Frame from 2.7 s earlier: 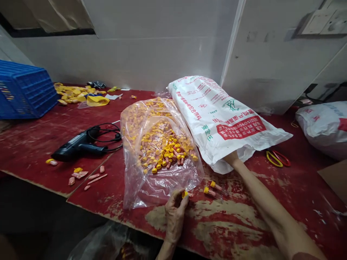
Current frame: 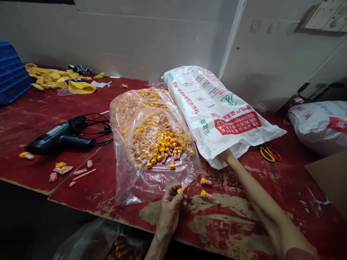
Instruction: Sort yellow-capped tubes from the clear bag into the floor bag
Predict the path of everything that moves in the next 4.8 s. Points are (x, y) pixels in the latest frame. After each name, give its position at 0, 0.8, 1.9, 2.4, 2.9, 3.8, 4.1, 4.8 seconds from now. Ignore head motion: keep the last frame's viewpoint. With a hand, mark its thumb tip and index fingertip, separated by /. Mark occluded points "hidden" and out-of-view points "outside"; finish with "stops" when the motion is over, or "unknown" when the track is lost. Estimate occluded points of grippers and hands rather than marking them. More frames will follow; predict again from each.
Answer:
yellow-capped tube: hidden hidden (178, 175) (178, 177) (188, 184) (209, 199) (209, 192) (210, 190)
left hand: (184, 193)/(180, 187) (216, 213)/(216, 204) (175, 180)/(176, 177) (174, 180)/(177, 179) unknown
right hand: (211, 147)/(211, 144) (217, 202)/(214, 207) unknown

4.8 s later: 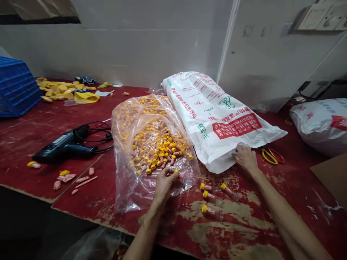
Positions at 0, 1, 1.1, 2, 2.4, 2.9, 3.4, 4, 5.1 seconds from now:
yellow-capped tube: (175, 172) (210, 202) (213, 202) (227, 190) stops
yellow-capped tube: hidden hidden hidden hidden (180, 192) (196, 190) (208, 203) (234, 179) (233, 176)
left hand: (179, 170)/(175, 173) (204, 207)/(207, 199) (207, 205)/(211, 200) unknown
right hand: (235, 155)/(236, 153) (209, 208)/(208, 203) (211, 207)/(211, 201) (232, 149)/(232, 147) (235, 143)/(235, 140) (233, 187)/(226, 182) (218, 210)/(208, 200) (240, 186)/(236, 180) (231, 143)/(232, 140)

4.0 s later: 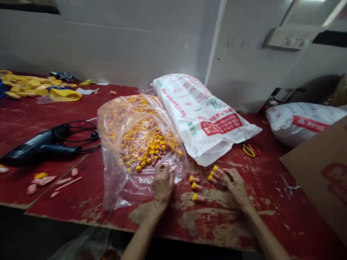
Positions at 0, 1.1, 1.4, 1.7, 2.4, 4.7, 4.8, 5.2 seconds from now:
yellow-capped tube: hidden (172, 180) (175, 185) (188, 186) (192, 199) hidden hidden (226, 168)
yellow-capped tube: hidden hidden hidden hidden hidden (176, 179) (177, 177) (198, 189)
left hand: (172, 171)/(173, 166) (173, 183)/(171, 179) (176, 186)/(174, 181) (190, 187)/(188, 183) (188, 200)/(195, 201) (175, 178)/(174, 177) (174, 178)/(173, 176) (195, 191)/(193, 187)
right hand: (223, 175)/(221, 171) (217, 140)/(219, 138) (220, 150)/(219, 146) (213, 186)/(206, 181) (199, 205)/(192, 198) unknown

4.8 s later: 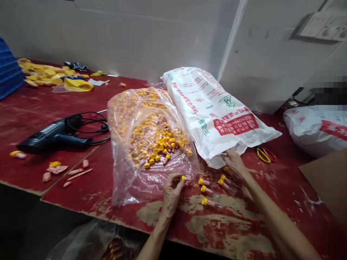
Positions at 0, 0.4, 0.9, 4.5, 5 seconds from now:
yellow-capped tube: (186, 178) (209, 194) (215, 209) hidden (199, 203)
left hand: (183, 179)/(181, 177) (207, 197)/(204, 191) (213, 214)/(215, 206) unknown
right hand: (221, 154)/(221, 152) (222, 202)/(216, 193) (214, 212)/(209, 205) (232, 224)/(234, 223) (243, 224)/(242, 228)

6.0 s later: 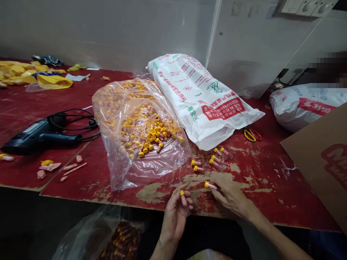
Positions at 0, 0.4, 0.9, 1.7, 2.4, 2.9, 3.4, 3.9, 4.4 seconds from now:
yellow-capped tube: (196, 163) (196, 163) (196, 163) (196, 163) (196, 163) (199, 172) (195, 179) (191, 187) (191, 191)
yellow-capped tube: (211, 186) (202, 189) (189, 194) (185, 195) (183, 193) (183, 195) (188, 191) (185, 190) (186, 193)
yellow-capped tube: (199, 169) (199, 169) (199, 169) (193, 177) (186, 187) (188, 190) (192, 188) (188, 189) (188, 192)
yellow-capped tube: (184, 200) (183, 195) (183, 199) (180, 199) (177, 198) (177, 199) (182, 195) (181, 196) (180, 198)
left hand: (182, 190)/(184, 187) (192, 189)/(189, 186) (188, 191)/(189, 185) (188, 190)/(185, 183) (183, 190)/(183, 181) (181, 191)/(184, 183) (186, 187)/(187, 179) (188, 188)/(186, 180) (188, 192)/(187, 183)
right hand: (213, 187)/(210, 185) (215, 181)/(217, 185) (196, 192)/(193, 189) (218, 182)/(221, 185) (192, 191)/(188, 185) (201, 173)/(201, 174) (221, 182)/(218, 188) (194, 192)/(189, 189) (213, 169)/(213, 165)

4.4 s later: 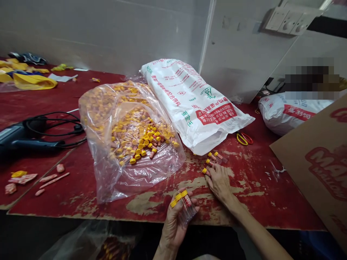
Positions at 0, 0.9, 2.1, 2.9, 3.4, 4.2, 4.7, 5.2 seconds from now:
yellow-capped tube: (211, 163) (211, 163) hidden (210, 168) (203, 177) (188, 196) (189, 199) (189, 200)
yellow-capped tube: (208, 173) (213, 186) hidden hidden hidden hidden hidden hidden
yellow-capped tube: (213, 157) (213, 157) (213, 157) (213, 157) (213, 157) (213, 157) (211, 166) hidden
left hand: (184, 200)/(183, 190) (182, 199)/(184, 191) outside (165, 213)/(164, 208) unknown
right hand: (209, 174)/(209, 170) (211, 181)/(212, 188) outside (214, 173)/(211, 167) unknown

